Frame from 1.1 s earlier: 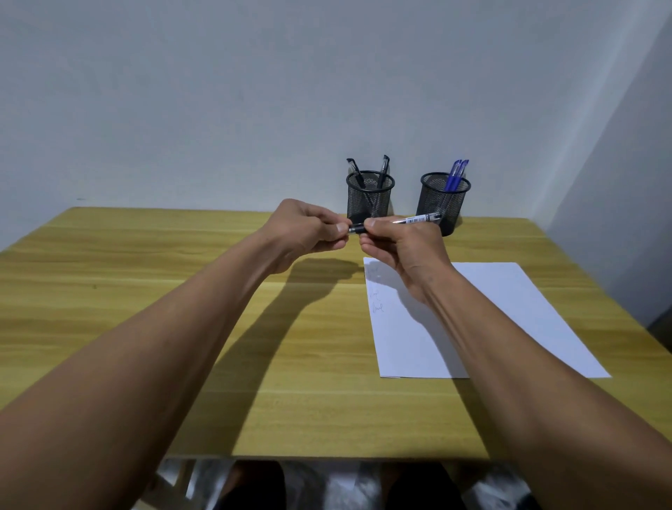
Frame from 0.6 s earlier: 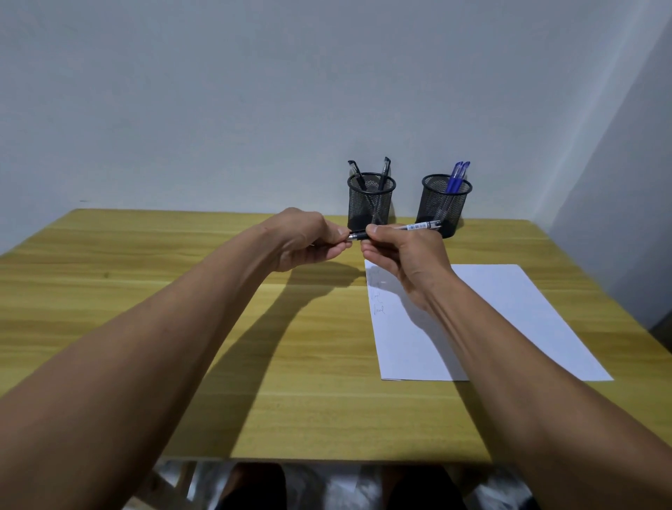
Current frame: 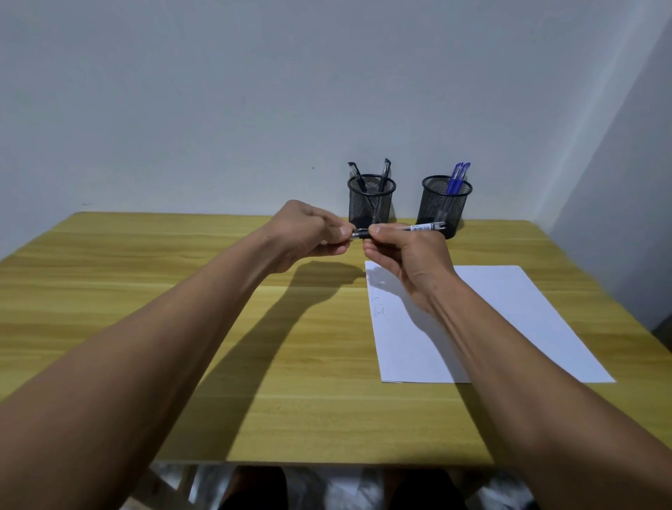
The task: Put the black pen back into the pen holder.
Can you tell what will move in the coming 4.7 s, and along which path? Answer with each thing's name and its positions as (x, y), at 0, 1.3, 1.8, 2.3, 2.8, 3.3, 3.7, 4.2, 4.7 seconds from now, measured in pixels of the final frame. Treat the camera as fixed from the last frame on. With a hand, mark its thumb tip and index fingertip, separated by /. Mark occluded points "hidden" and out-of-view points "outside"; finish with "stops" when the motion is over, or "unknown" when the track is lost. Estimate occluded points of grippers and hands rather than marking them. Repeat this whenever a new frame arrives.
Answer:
black pen with white label: (398, 229) (417, 251) (420, 274) (419, 293) (425, 293) (427, 294) (451, 261) (443, 242) (454, 218)
black and clear pen cap: (348, 234) (351, 263) (349, 266) (349, 266) (349, 266) (349, 266) (349, 266) (352, 252) (378, 233)
left hand: (346, 238)/(349, 236) (353, 258)/(343, 251) (382, 339)/(364, 306) (380, 342)/(364, 298) (381, 342)/(364, 298) (382, 343)/(365, 299) (358, 276)/(349, 276) (349, 257)/(351, 255) (369, 237)/(371, 227)
right hand: (369, 233)/(370, 236) (392, 255)/(391, 261) (393, 280)/(395, 289) (391, 299)/(398, 312) (398, 301)/(407, 313) (404, 302)/(411, 315) (426, 263)/(422, 269) (423, 244)/(420, 244) (424, 221)/(427, 221)

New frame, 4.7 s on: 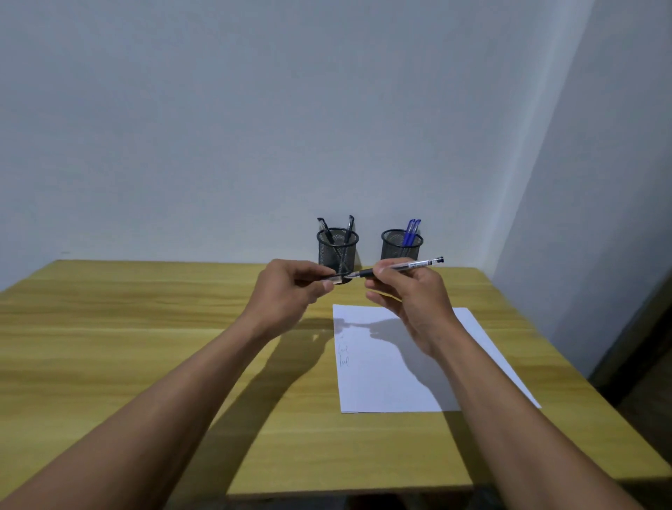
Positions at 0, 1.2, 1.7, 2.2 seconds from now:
black pen with white label: (397, 267) (367, 262) (370, 249) (351, 213)
black and clear pen cap: (337, 280) (326, 264) (351, 211) (357, 186)
left hand: (330, 283)/(332, 275) (320, 268)/(325, 263) (327, 234)/(309, 219) (346, 256)/(330, 244)
right hand: (374, 270)/(376, 270) (372, 259)/(374, 258) (365, 241)/(365, 242) (350, 211)/(352, 209)

